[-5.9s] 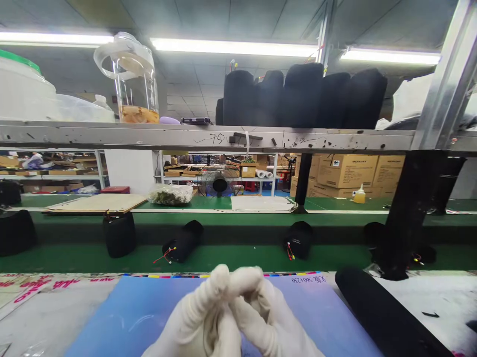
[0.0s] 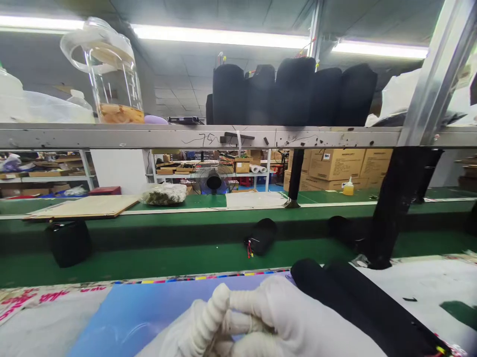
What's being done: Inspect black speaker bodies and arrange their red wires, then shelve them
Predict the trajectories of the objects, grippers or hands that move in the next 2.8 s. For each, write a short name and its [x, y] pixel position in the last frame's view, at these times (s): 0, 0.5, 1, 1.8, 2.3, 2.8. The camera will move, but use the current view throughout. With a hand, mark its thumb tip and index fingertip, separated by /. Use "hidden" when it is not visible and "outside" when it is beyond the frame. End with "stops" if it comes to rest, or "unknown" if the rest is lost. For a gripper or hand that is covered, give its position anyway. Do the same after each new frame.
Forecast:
left hand: [224, 278]/[262, 329] [209, 269]/[234, 285] [215, 273]/[240, 264] unknown
right hand: outside/[212, 310] [253, 311]/[241, 306] [215, 302]/[224, 308] [271, 252]/[234, 238] [255, 258]/[238, 243] [237, 310]/[225, 269]

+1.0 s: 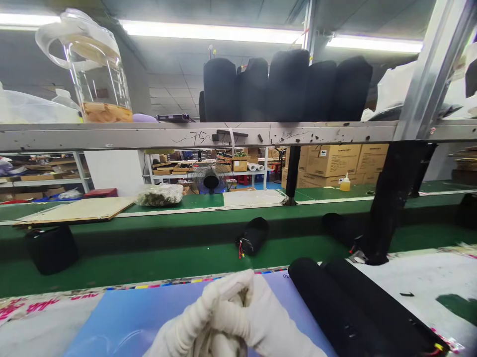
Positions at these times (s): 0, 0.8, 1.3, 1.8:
right hand: [205, 314]/[217, 317] [266, 255]/[229, 240] [249, 262]/[233, 246] [230, 320]/[218, 275]

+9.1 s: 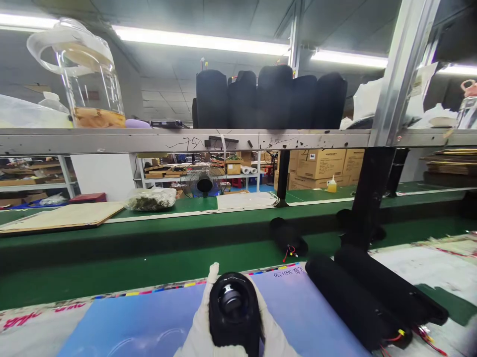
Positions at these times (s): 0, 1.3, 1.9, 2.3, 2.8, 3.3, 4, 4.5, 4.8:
black speaker body with red wires: [235, 317] [236, 332] [234, 320] [232, 321] [231, 329] [232, 326] [228, 321] [233, 295] [225, 335]
left hand: [223, 274]/[225, 275] [237, 342]/[226, 286] [242, 345]/[221, 265] [233, 341]/[226, 273] [222, 293]/[223, 269] unknown
right hand: [214, 315]/[226, 268] [243, 322]/[237, 296] outside/[228, 280] [246, 315]/[232, 270] [246, 307]/[233, 275] [245, 293]/[231, 271] [287, 264]/[274, 249] [232, 333]/[243, 250] outside/[233, 280]

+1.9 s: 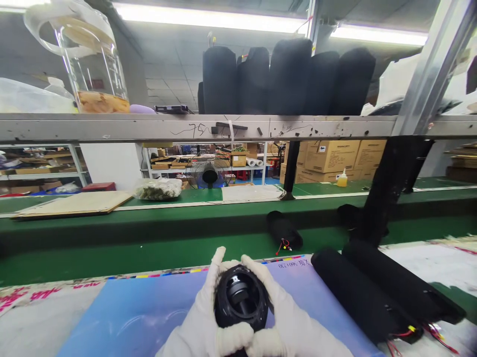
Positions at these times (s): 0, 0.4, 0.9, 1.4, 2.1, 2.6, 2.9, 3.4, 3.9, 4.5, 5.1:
black speaker body with red wires: [241, 307] [238, 308] [238, 316] [239, 312] [234, 307] [240, 284] [232, 321] [225, 317] [226, 315] [226, 317] [228, 322]
left hand: [248, 330]/[227, 254] [239, 324]/[232, 261] [228, 281]/[229, 257] unknown
right hand: [243, 346]/[235, 269] [252, 302]/[238, 259] [252, 294]/[239, 264] [252, 282]/[237, 260] [295, 256]/[281, 240] [238, 320]/[250, 241] [240, 355]/[239, 269] [230, 273]/[231, 266] [240, 282]/[227, 291] [235, 279]/[235, 286] [230, 286]/[235, 284]

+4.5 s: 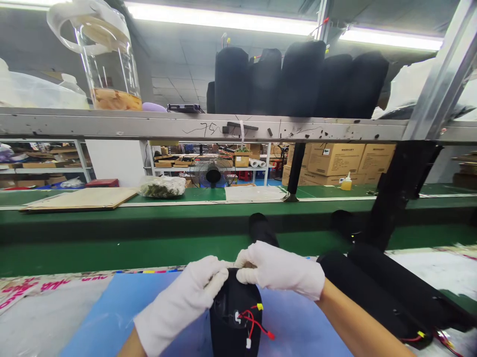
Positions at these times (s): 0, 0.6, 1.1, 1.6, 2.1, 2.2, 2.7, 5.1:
black speaker body with red wires: [236, 315] [238, 321] [238, 325] [239, 315] [245, 328] [245, 330] [185, 232] [185, 232]
left hand: [220, 274]/[229, 285] [218, 289]/[227, 285] [203, 265]/[201, 258] [228, 338]/[235, 320] outside/[236, 292] outside/[227, 275] [230, 355]/[216, 262] [260, 293]/[243, 259]
right hand: [244, 278]/[243, 285] [239, 285]/[244, 283] [298, 290]/[276, 271] [255, 338]/[247, 320] [254, 339]/[253, 327] [266, 335]/[260, 319] [282, 298]/[278, 290] [376, 275]/[363, 261]

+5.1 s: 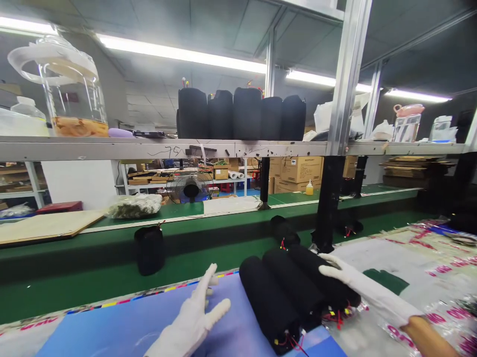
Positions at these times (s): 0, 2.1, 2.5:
black speaker body with red wires: [268, 301] [208, 315] [207, 318]
black speaker body with red wires: [325, 280] [306, 268] [306, 268]
right hand: [321, 264]/[314, 254] [207, 327]/[200, 306] [208, 321]/[201, 302]

